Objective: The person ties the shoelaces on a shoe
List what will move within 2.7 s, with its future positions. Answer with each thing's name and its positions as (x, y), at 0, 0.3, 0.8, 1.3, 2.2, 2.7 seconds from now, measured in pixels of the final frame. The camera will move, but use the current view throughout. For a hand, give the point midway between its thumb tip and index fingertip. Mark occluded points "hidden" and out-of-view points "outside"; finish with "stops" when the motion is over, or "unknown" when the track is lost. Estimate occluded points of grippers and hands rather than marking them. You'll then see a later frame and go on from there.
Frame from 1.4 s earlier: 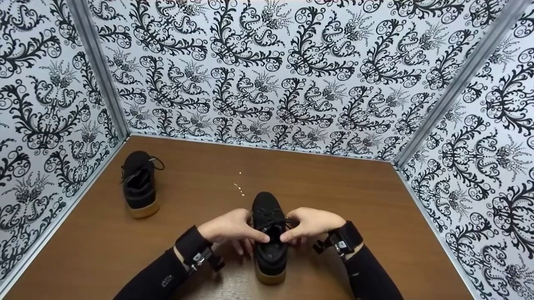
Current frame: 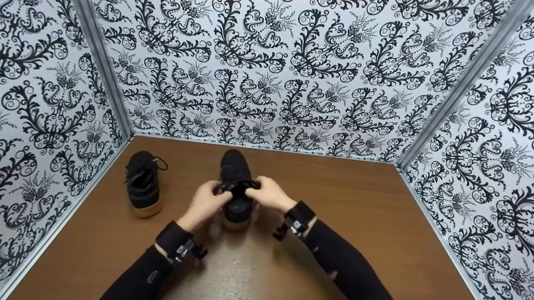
black sneaker with tan sole: (236, 187) (221, 179) (206, 174) (200, 175) (190, 173) (187, 175)
left hand: (228, 192) (214, 182) (202, 179) (194, 178) (182, 175) (176, 172)
right hand: (251, 193) (236, 187) (218, 184) (213, 184) (204, 182) (203, 182)

